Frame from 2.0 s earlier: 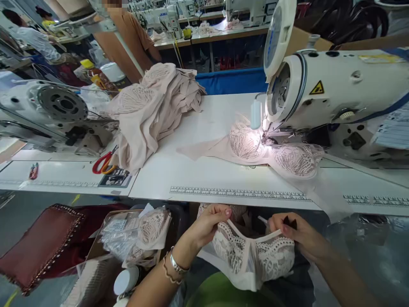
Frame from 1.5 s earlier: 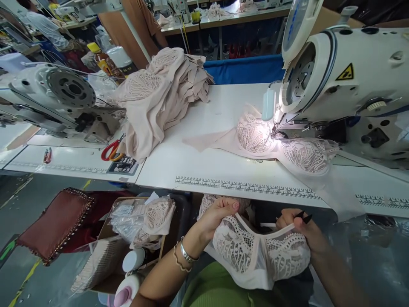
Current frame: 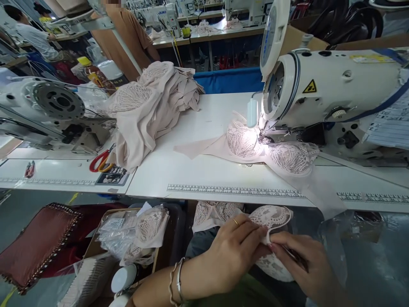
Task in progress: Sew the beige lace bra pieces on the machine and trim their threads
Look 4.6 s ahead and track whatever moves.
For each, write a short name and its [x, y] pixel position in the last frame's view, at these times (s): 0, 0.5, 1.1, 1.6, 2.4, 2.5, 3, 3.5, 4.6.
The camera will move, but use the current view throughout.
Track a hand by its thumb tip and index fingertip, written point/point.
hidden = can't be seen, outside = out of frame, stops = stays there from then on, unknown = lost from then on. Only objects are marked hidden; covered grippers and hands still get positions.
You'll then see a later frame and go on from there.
beige lace bra: [272, 239] [257, 239] [254, 224] [258, 238] [263, 231] [263, 230] [264, 231] [263, 235] [251, 234]
black thread snips: [295, 256] [298, 249] [304, 230] [311, 237] [297, 230] [297, 230] [297, 228] [299, 225] [273, 235]
left hand: [273, 252]/[272, 231] [247, 222]/[238, 223] [234, 211]/[230, 214] [254, 257]/[251, 220] [258, 226]/[250, 234] [258, 226]/[248, 235] [256, 232]/[247, 235] [268, 224]/[268, 231] [262, 214]/[260, 222]
right hand: [271, 240]/[270, 250] [278, 243]/[281, 255] [283, 220]/[284, 221] [284, 236]/[289, 245] [276, 225]/[275, 233] [277, 222]/[278, 232] [275, 220]/[279, 217] [278, 214]/[274, 225] [260, 234]/[258, 228]

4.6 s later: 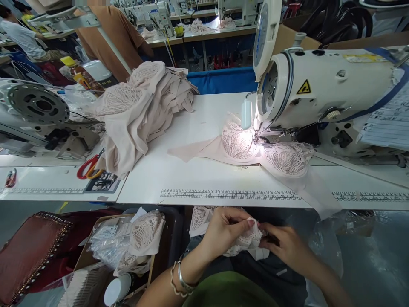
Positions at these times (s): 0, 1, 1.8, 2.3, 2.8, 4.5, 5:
beige lace bra: [248, 240] [258, 246] [224, 197] stops
black thread snips: [271, 239] hidden [285, 189] [282, 149] hidden [269, 157] [273, 153]
left hand: [259, 219]/[257, 227] [214, 255]/[204, 266] [252, 196]/[250, 195] [251, 157]/[248, 163] [246, 153]/[251, 152] unknown
right hand: [258, 238]/[255, 232] [290, 278]/[291, 273] [287, 183]/[271, 178] [278, 144]/[279, 148] unknown

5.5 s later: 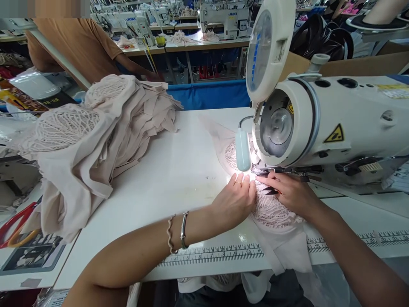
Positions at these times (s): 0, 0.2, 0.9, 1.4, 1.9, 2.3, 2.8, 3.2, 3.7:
beige lace bra: [256, 189] [255, 189] [247, 188] [248, 189] [242, 183] [239, 181] [239, 180] [235, 176] [233, 173]
black thread snips: [271, 190] [269, 191] [267, 192] [276, 193] [273, 197] [276, 200] stops
left hand: [250, 192]/[251, 185] [248, 189]/[250, 183] [236, 175]/[246, 176] [256, 198]/[252, 200] [252, 188]/[250, 190] [245, 181]/[245, 188] [246, 181]/[248, 187] [242, 181]/[246, 186] [251, 188]/[244, 184]
right hand: [278, 184]/[256, 178] [278, 184]/[255, 177] [275, 183]/[257, 178] [280, 187]/[258, 182] [281, 186]/[256, 184] [282, 189]/[256, 187] [281, 187]/[254, 183] [274, 186]/[254, 187] [279, 187]/[257, 188]

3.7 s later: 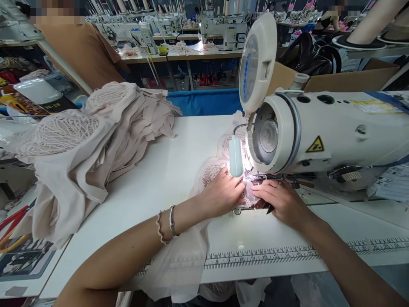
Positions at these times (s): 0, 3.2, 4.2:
beige lace bra: [227, 179] [218, 151] [218, 151]
beige lace bra: [91, 127] [206, 247] [228, 240]
black thread snips: [269, 209] hidden [252, 239]
left hand: [245, 194]/[239, 190] [161, 183]/[174, 169] [233, 251]/[221, 268]
right hand: [273, 193]/[251, 194] outside [237, 232]/[245, 248]

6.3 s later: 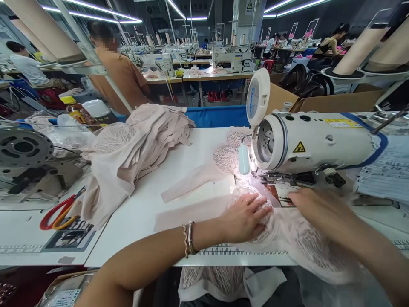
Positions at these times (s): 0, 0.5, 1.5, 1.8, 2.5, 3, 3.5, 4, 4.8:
beige lace bra: [272, 226] [274, 231] [274, 233] [274, 233] [275, 234] [268, 224] [265, 223] [264, 214] [261, 209]
black thread snips: [287, 199] [264, 195] [260, 200] [260, 200] [267, 202] [259, 192] [281, 224] [270, 205] [270, 200]
left hand: [267, 229]/[271, 210] [257, 209]/[253, 195] [258, 209]/[256, 191] [257, 207]/[255, 187] [254, 210]/[258, 200] [246, 197]/[246, 198] [259, 218]/[261, 201] [259, 212]/[259, 208] [259, 215]/[252, 196]
right hand: [288, 202]/[289, 208] [259, 191]/[263, 196] [265, 196]/[254, 189] [267, 198]/[252, 185] [268, 198]/[254, 189] [265, 190]/[256, 190] [271, 214]/[281, 226] [276, 203]/[256, 187] [270, 196]/[255, 187]

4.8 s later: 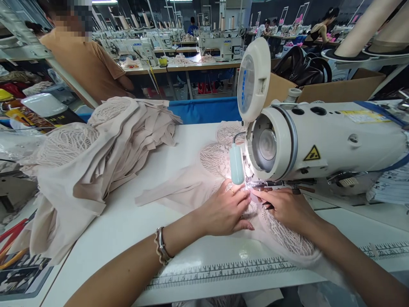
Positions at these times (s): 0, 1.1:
left hand: [258, 230]/[249, 204] [255, 221]/[250, 197]
right hand: [268, 201]/[251, 191] [270, 205]/[265, 193]

